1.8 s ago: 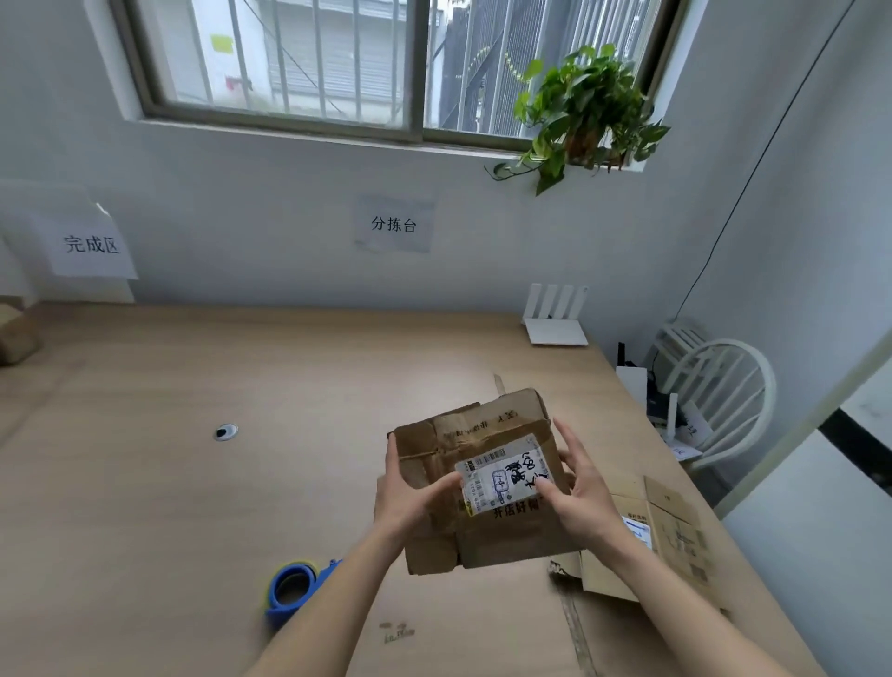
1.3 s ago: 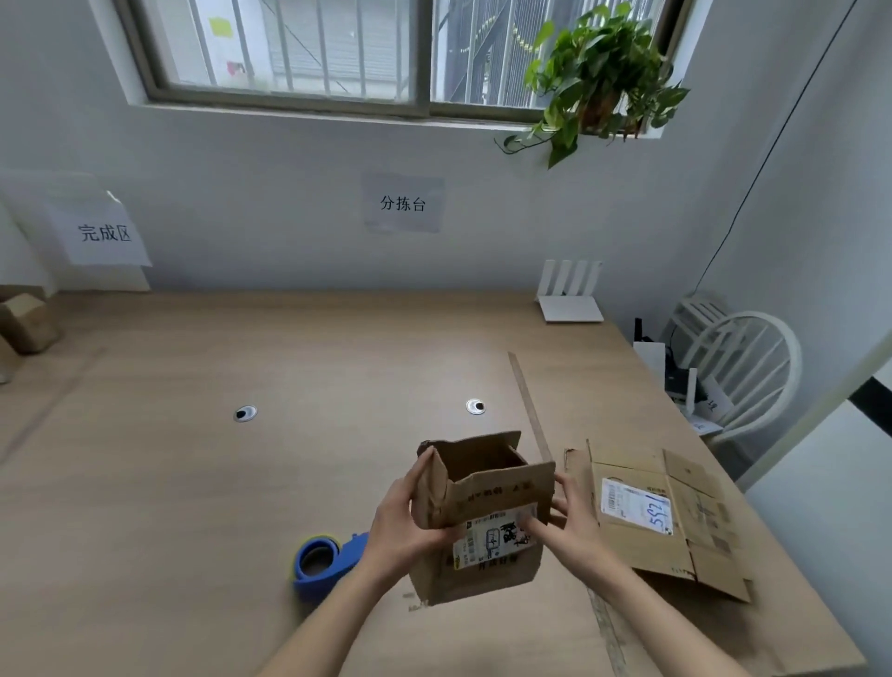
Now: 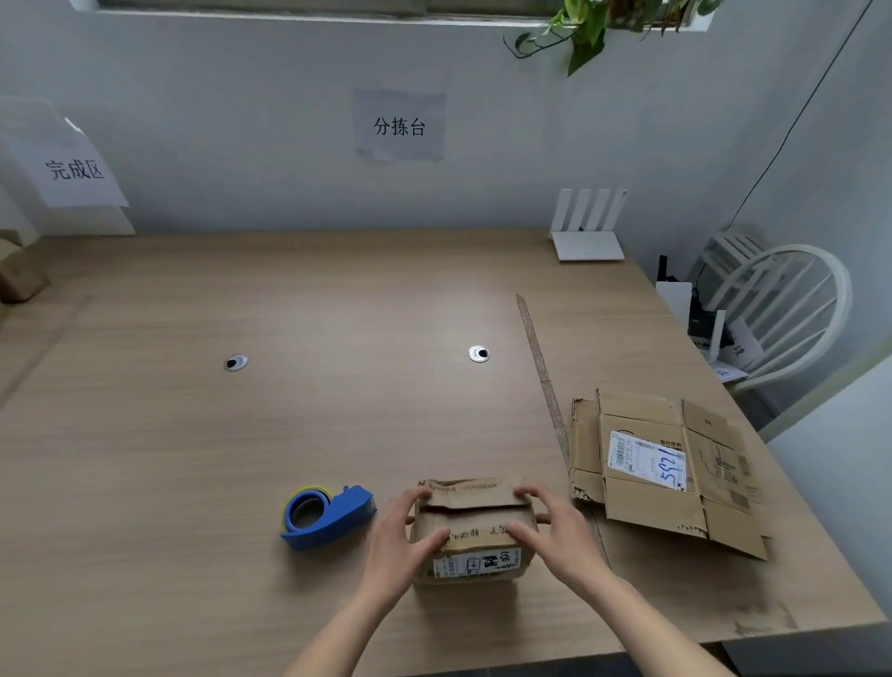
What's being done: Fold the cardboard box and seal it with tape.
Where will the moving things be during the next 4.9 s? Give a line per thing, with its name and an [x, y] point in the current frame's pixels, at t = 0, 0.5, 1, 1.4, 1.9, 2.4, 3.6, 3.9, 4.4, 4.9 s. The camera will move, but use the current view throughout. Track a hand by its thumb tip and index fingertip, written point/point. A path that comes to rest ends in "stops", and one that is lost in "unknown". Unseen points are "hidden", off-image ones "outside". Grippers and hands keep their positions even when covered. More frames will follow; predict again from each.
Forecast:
small brown cardboard box: [474, 530] [468, 535] [464, 534] [466, 533] [467, 543] [486, 555] stops
blue tape dispenser: [326, 516] [326, 516] [330, 513] [335, 518] [436, 506] [445, 519] [470, 524] [469, 524] [471, 524] [452, 523]
left hand: [448, 531]/[433, 490] [451, 538]/[437, 508] [359, 523]/[333, 483] [346, 519]/[336, 490] [468, 494]/[463, 464] [493, 501]/[484, 479] [519, 504]/[493, 483] [519, 505]/[494, 477] [519, 509]/[495, 479] [500, 507]/[476, 482]
right hand: [506, 524]/[513, 488] [485, 522]/[485, 489] [485, 521]/[484, 490] [486, 524]/[487, 493] [489, 515]/[481, 488] [507, 498]/[484, 490] [540, 510]/[540, 507] [539, 515]/[539, 509] [528, 514]/[532, 516] [530, 514]/[536, 516]

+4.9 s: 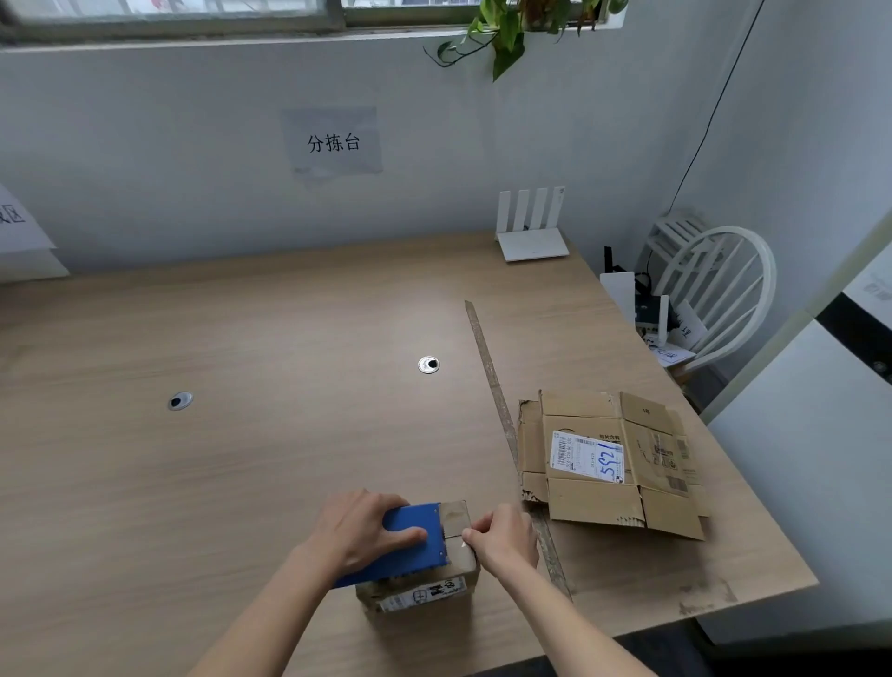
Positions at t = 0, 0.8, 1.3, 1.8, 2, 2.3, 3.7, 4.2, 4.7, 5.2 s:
small brown cardboard box: [425, 575] [425, 575] [404, 553] [401, 555] [400, 556] [387, 558] [378, 556] [379, 555] [373, 562] [369, 567]
blue tape dispenser: [394, 544] [273, 567] [257, 551] [271, 554] [281, 559] [280, 564] [260, 562] [281, 563] [243, 581] [252, 586]
left hand: [425, 529]/[409, 503] [314, 543]/[293, 534] [303, 529]/[293, 514] [313, 535]/[292, 525] [319, 538]/[298, 528] [318, 543]/[302, 526] [301, 548]/[297, 519] [317, 549]/[305, 526] [283, 565]/[258, 563] [281, 574]/[275, 541]
right hand: [467, 527]/[474, 528] [463, 526]/[469, 526] [460, 547]/[417, 508] [452, 548]/[416, 510] [452, 548]/[415, 511] [355, 589]/[380, 514] [349, 552]/[352, 515] [344, 564]/[345, 533] [347, 559]/[350, 522] [337, 555]/[356, 526]

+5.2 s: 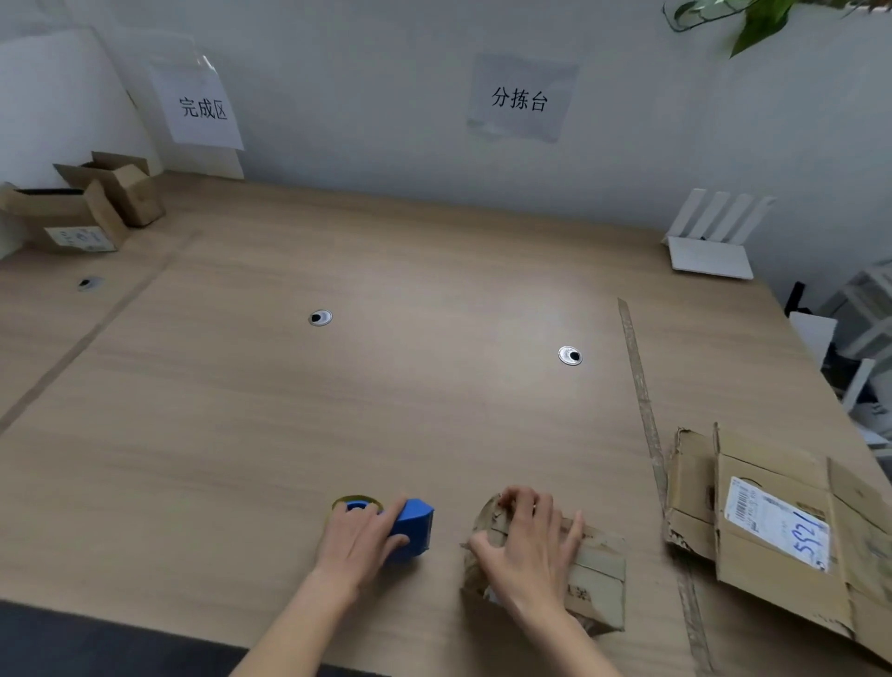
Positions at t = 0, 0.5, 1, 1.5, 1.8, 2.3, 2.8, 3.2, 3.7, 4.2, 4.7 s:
small brown cardboard box: [544, 564] [546, 566] [551, 568] [548, 514] [541, 501] [543, 507] [548, 517] stops
blue tape dispenser: [386, 528] [382, 536] [377, 550] [382, 554] [382, 554] [385, 548] [426, 501] [436, 465] [483, 507] [432, 544] [441, 537]
left hand: [408, 525]/[405, 488] [406, 542]/[399, 492] [449, 550]/[438, 493] [539, 566]/[542, 505] [534, 551]/[526, 490] [423, 562]/[390, 502] [445, 521]/[444, 466] [463, 485]/[468, 426] [510, 502]/[495, 448] [477, 530]/[466, 495] [482, 524]/[467, 500]
right hand: [482, 531]/[506, 507] [480, 537]/[502, 503] [531, 614]/[558, 506] [554, 567]/[564, 501] [546, 549]/[556, 485] [540, 544]/[560, 486] [479, 489]/[466, 454] [489, 430]/[466, 429] [529, 459]/[523, 455] [630, 555]/[629, 555] [616, 548]/[617, 552]

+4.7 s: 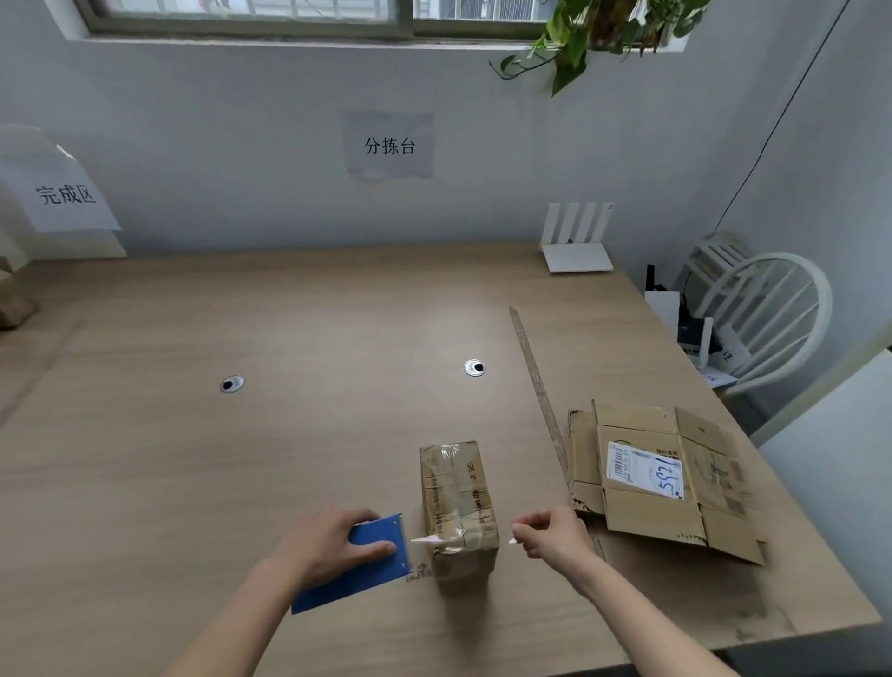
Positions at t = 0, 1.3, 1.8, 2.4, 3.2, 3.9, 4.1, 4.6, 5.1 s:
small brown cardboard box: [459, 508] [457, 498] [457, 496] [465, 492] [476, 498] [465, 502] [465, 502] [463, 500] [466, 508]
blue tape dispenser: [354, 563] [369, 559] [386, 560] [373, 562] [324, 563] [324, 563] [345, 564] [351, 570] [283, 480]
left hand: [395, 541]/[385, 523] [408, 545]/[396, 518] [421, 545]/[396, 535] [397, 552]/[381, 528] [465, 540]/[448, 456] [433, 549]/[418, 495] [395, 568]/[371, 516] [373, 571]/[364, 538] [311, 486]/[306, 441]
right hand: [515, 528]/[517, 531] [436, 539]/[492, 470] [438, 539]/[495, 469] [444, 539]/[499, 467] [508, 518]/[515, 477] [469, 520]/[480, 463] [465, 524]/[473, 469] [453, 523]/[451, 479] [353, 467]/[332, 458]

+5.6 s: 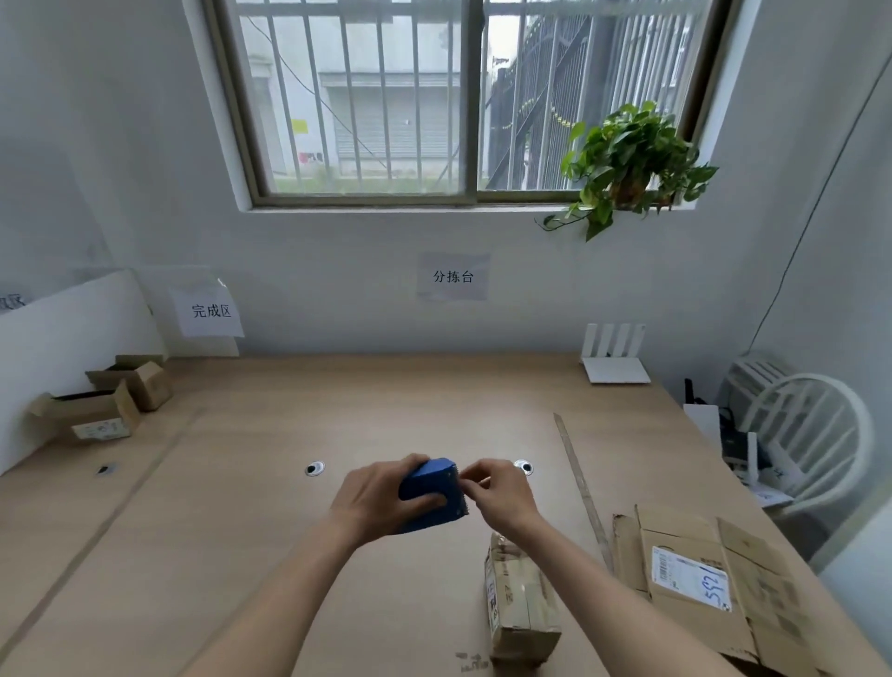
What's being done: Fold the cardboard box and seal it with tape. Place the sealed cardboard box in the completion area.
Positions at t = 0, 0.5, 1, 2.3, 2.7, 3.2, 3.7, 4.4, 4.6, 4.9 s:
small brown cardboard box: [520, 600] [520, 600] [520, 600] [520, 585] [537, 586] [515, 583] [518, 563] [485, 422] [452, 410] [361, 414]
blue tape dispenser: [425, 496] [451, 586] [452, 599] [451, 616] [407, 659] [428, 621] [437, 619] hidden hidden hidden
left hand: [437, 496]/[431, 462] [479, 582]/[471, 557] [482, 592]/[470, 572] [479, 605]/[469, 582] [429, 641]/[406, 635] [448, 620]/[438, 586] [458, 604]/[440, 569] [458, 393]/[457, 399] [455, 395]/[421, 379] [356, 411]/[326, 382]
right hand: [458, 481]/[456, 483] [579, 589]/[580, 594] [593, 616]/[594, 622] [501, 606]/[557, 560] [523, 600]/[581, 566] [503, 628]/[550, 555] [506, 587]/[562, 540] [496, 402]/[506, 412] [474, 415]/[483, 397] [395, 421]/[409, 368]

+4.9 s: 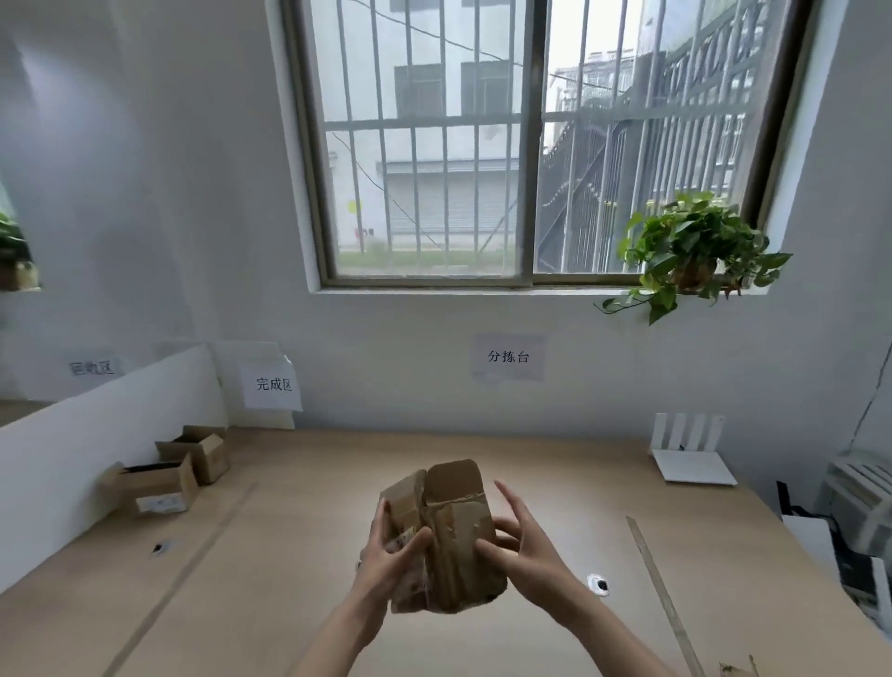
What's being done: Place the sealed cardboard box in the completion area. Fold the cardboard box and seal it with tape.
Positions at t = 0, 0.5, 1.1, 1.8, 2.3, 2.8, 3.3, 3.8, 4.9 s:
small brown cardboard box: [443, 539] [118, 593] outside [39, 502] [76, 493] [86, 489] [38, 478] hidden hidden
left hand: [441, 538]/[402, 493] [174, 599]/[98, 529] [13, 574]/outside [16, 525]/[12, 505] [68, 520]/[74, 496] [90, 506]/[92, 484] [123, 450]/[129, 425] [329, 451]/[343, 397] outside
right hand: [480, 549]/[493, 484] [164, 613]/[212, 512] [44, 578]/[70, 510] [65, 521]/[93, 473] [108, 523]/[124, 489] [112, 511]/[129, 488] [147, 448]/[170, 421] [357, 463]/[401, 413] outside

